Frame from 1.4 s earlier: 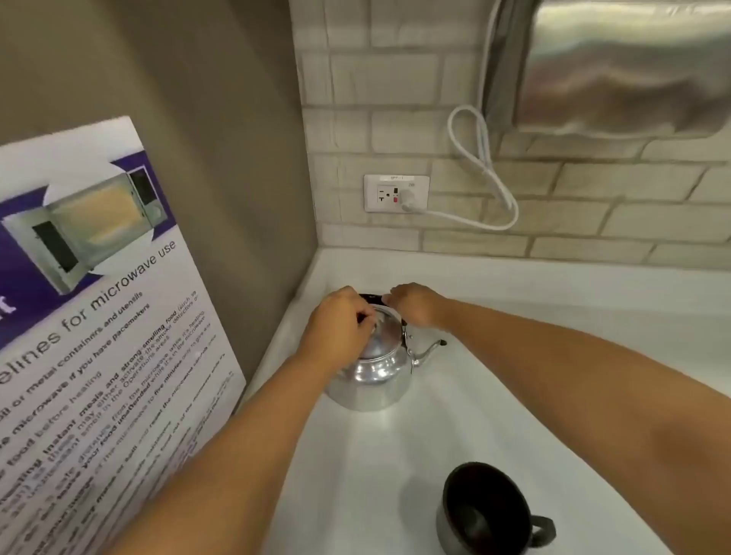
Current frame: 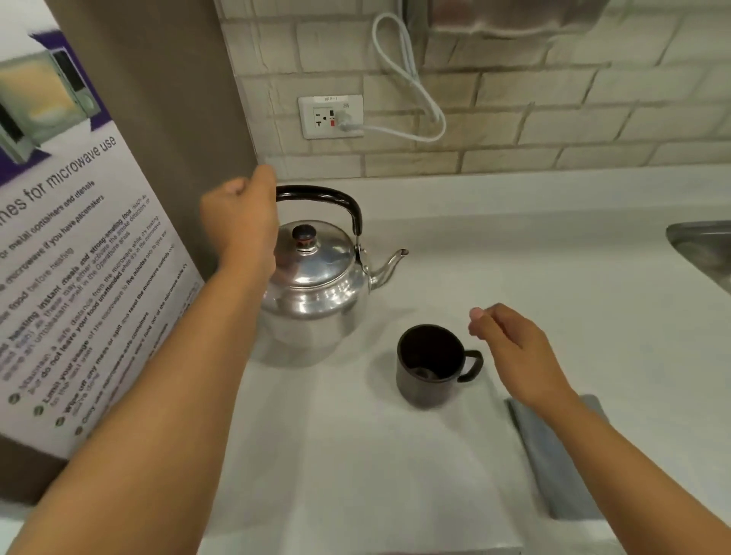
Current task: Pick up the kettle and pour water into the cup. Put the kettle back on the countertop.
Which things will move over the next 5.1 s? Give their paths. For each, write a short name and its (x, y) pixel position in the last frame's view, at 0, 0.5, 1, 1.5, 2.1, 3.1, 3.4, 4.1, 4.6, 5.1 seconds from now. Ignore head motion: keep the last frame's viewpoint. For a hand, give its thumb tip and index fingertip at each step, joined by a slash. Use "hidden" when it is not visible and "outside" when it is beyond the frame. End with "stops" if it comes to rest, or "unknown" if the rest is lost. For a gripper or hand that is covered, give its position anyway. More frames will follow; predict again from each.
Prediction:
silver kettle with black handle: (312, 291) (308, 366) (327, 354) (349, 344) (344, 325) (357, 325) (341, 336) (318, 283) (319, 252) (322, 258)
left hand: (269, 178)/(260, 213) (278, 241)/(264, 280) (324, 223)/(308, 258) (362, 212)/(346, 241) (375, 193)/(359, 218) (379, 198)/(363, 223) (351, 210)/(336, 235) (282, 166)/(259, 182) (290, 179)/(283, 195) (292, 193)/(289, 206)
right hand: (476, 310)/(473, 336) (473, 331)/(481, 383) (474, 325)/(490, 366) (473, 325)/(487, 362) (473, 323)/(484, 365) (471, 323)/(481, 366) (470, 323)/(484, 364) (391, 178)/(386, 204) (333, 188)/(340, 202) (335, 196)/(345, 213)

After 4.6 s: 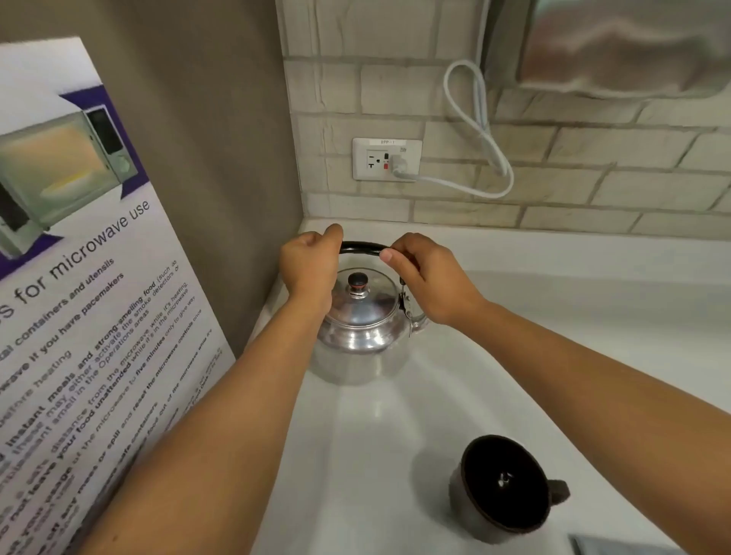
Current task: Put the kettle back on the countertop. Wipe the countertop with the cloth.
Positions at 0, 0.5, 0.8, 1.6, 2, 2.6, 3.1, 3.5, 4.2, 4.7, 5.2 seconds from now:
gray folded cloth: (617, 547) (617, 547) (617, 547) (617, 547) (617, 547) (617, 547) (569, 489) (523, 486) (369, 471) (412, 487) outside
left hand: (336, 233)/(326, 251) (335, 243)/(330, 257) (331, 229)/(329, 248) (336, 255)/(339, 258) (334, 258)/(337, 264) (416, 360)/(411, 347) (400, 486)/(395, 452) (398, 483)/(393, 450) (319, 506)/(332, 465) stops
right hand: (385, 251)/(390, 264) (384, 254)/(391, 272) (381, 246)/(391, 265) (383, 257)/(386, 262) (387, 260)/(383, 268) (583, 400)/(563, 386) (564, 517)/(556, 458) (525, 532)/(519, 468) (339, 508)/(352, 450) (364, 527)/(387, 465) outside

